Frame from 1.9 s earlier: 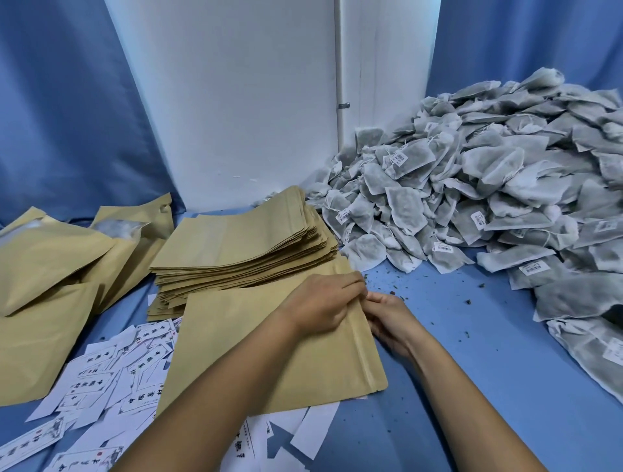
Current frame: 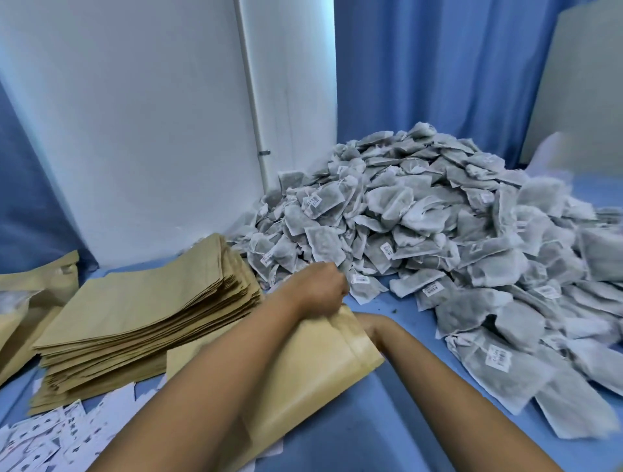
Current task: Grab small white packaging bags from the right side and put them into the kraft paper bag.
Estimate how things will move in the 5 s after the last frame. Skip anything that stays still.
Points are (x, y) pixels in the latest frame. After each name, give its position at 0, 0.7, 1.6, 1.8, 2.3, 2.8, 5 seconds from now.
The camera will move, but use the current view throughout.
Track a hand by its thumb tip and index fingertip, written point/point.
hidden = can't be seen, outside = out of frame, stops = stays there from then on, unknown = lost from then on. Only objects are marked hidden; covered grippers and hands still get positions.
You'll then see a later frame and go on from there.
kraft paper bag with window: (273, 384) (296, 356) (266, 362) (229, 373) (185, 421) (182, 421) (161, 440)
bunch of white sachets: hidden (410, 242) (375, 283) (373, 283) (340, 327) (306, 299) hidden
left hand: (326, 290)/(326, 298) (336, 285)/(335, 285) (321, 292)/(320, 296) (296, 298)/(295, 297) (254, 335)/(254, 340) (247, 322)/(252, 326) (228, 349)/(232, 355)
right hand: (338, 328)/(334, 329) (376, 264)/(390, 221) (370, 301)/(372, 275) (366, 300)/(382, 257) (338, 339)/(329, 315) (320, 295)/(310, 297) (240, 355)/(229, 367)

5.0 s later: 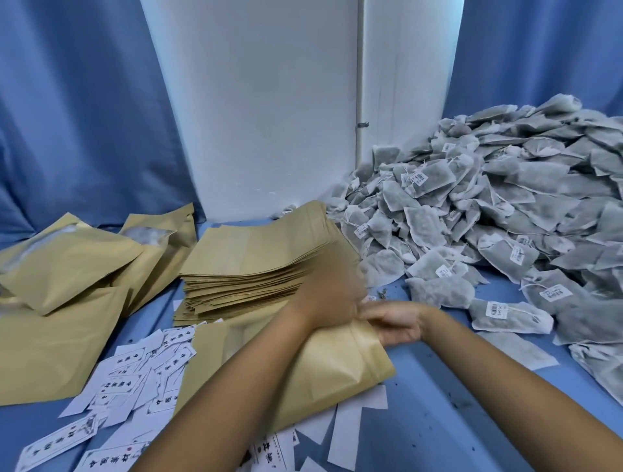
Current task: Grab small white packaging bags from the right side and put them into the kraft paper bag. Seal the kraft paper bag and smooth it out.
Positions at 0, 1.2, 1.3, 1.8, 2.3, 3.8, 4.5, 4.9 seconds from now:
kraft paper bag with window: (287, 368) (287, 362) (275, 350) (269, 359) (268, 360) (255, 229) (279, 263) (275, 264)
left hand: (346, 305)/(348, 311) (350, 287)/(348, 299) (329, 276)/(327, 290) (333, 295)/(333, 303) (329, 286)/(331, 297) (294, 232)/(298, 203) (283, 312)/(275, 305) (276, 312)/(271, 305)
right hand: (347, 314)/(336, 323) (343, 341)/(335, 339) (334, 296)/(331, 291) (355, 308)/(355, 315) (385, 296)/(382, 294) (338, 233)/(322, 229) (340, 269)/(339, 283) (336, 276)/(335, 276)

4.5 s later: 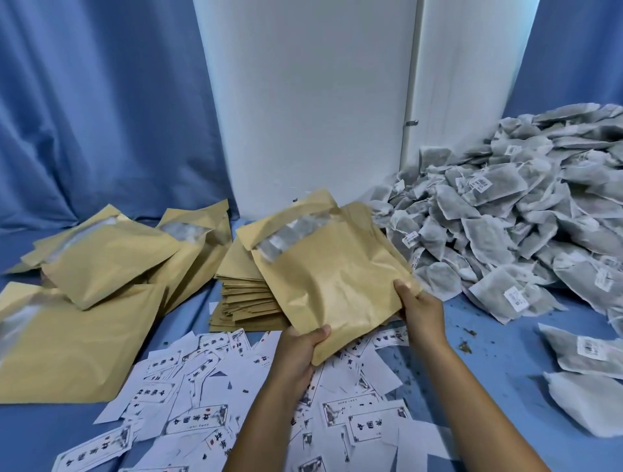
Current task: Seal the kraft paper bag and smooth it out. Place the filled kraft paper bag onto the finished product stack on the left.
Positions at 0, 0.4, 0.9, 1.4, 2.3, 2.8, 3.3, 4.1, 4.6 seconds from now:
kraft paper bag with window: (326, 272) (322, 274) (317, 272) (317, 273) (318, 277) (318, 277) (323, 274) (324, 273) (321, 256)
left hand: (330, 329)/(321, 320) (323, 328)/(317, 320) (325, 330)/(320, 322) (325, 329)/(323, 319) (332, 338)/(327, 328) (328, 342)/(325, 329) (318, 341)/(318, 331) (311, 345)/(309, 342) (282, 299)/(277, 282)
right hand: (394, 284)/(393, 301) (390, 291)/(389, 292) (380, 295)/(378, 293) (356, 306)/(359, 319) (345, 318)/(347, 315) (325, 341)/(330, 322) (351, 322)/(351, 314) (393, 300)/(397, 302) (379, 279)/(374, 255)

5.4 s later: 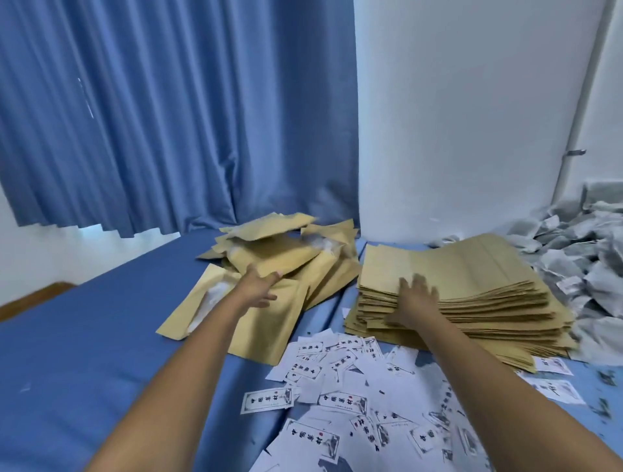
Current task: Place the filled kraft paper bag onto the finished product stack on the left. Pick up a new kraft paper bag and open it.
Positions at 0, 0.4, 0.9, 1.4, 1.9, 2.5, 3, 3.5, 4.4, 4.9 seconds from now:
kraft paper bag with window: (443, 270) (464, 285) (481, 292) (492, 289) (492, 320) (558, 438) (591, 431) outside outside outside
left hand: (282, 270)/(258, 262) (369, 286)/(354, 293) (359, 301)/(356, 291) (355, 274)/(359, 273) (350, 317)/(344, 322) (366, 366)/(350, 358) outside/(581, 395) outside outside outside
right hand: (385, 315)/(403, 280) (434, 319)/(428, 318) (523, 309)/(540, 310) (517, 297)/(530, 299) (508, 316)/(520, 316) (552, 375)/(548, 369) outside/(588, 384) outside/(605, 366) outside/(608, 377) outside

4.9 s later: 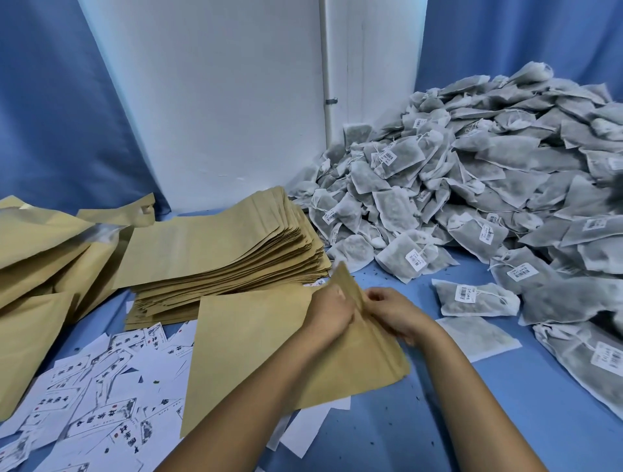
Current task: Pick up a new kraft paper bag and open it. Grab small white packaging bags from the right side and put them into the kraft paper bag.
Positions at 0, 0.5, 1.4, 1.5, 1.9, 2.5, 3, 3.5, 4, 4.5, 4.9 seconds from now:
kraft paper bag with window: (290, 348) (284, 343) (282, 338) (274, 333) (295, 339) (313, 341) (308, 339) (297, 334) (309, 327) (327, 324) (330, 321)
bunch of white sachets: (476, 317) (476, 317) (476, 317) (476, 317) (462, 320) (451, 289) (396, 263) (411, 265) hidden hidden hidden
left hand: (347, 301)/(344, 308) (356, 291)/(362, 293) (366, 272)/(371, 279) (360, 268)/(364, 277) (365, 266)/(362, 276) (378, 269)/(383, 278) (375, 268)/(376, 279) (358, 253)/(361, 262) (381, 263)/(386, 272) (392, 257)/(398, 266) (390, 254)/(396, 263)
right hand: (360, 308)/(353, 308) (364, 303)/(365, 294) (401, 320)/(357, 307) unknown

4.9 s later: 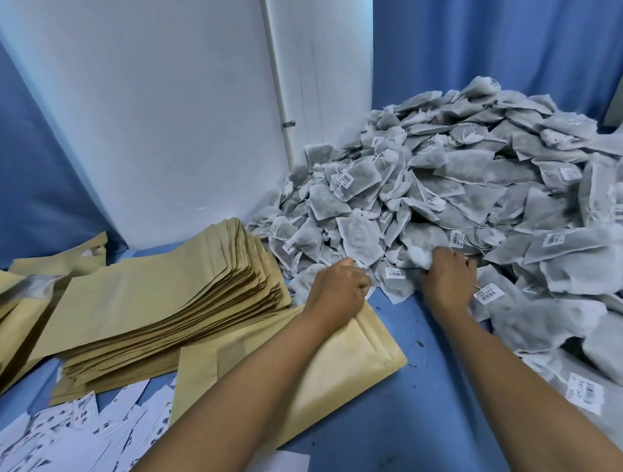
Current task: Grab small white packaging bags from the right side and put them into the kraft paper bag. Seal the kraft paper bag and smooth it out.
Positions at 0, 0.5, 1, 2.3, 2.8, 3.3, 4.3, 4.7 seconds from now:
kraft paper bag with window: (284, 375) (278, 382) (262, 399) outside (61, 471) (85, 442) (161, 311) (140, 306)
bunch of white sachets: (428, 249) (401, 248) hidden hidden hidden hidden hidden hidden
small white paper label: hidden hidden hidden (245, 404) (201, 373) (200, 366) (200, 354) (181, 352)
left hand: (346, 290)/(353, 299) (342, 284)/(351, 292) (325, 289)/(333, 301) (131, 372)/(139, 375) (146, 354)/(154, 367) (136, 346)/(147, 359) (160, 336)/(184, 336) (149, 343)/(173, 336)
right hand: (424, 274)/(436, 262) (398, 262)/(401, 260) (339, 323)/(336, 335) (226, 410)/(243, 386) (196, 368)/(192, 375) (194, 313)/(188, 331) (237, 298)/(232, 297) (214, 302)/(214, 324)

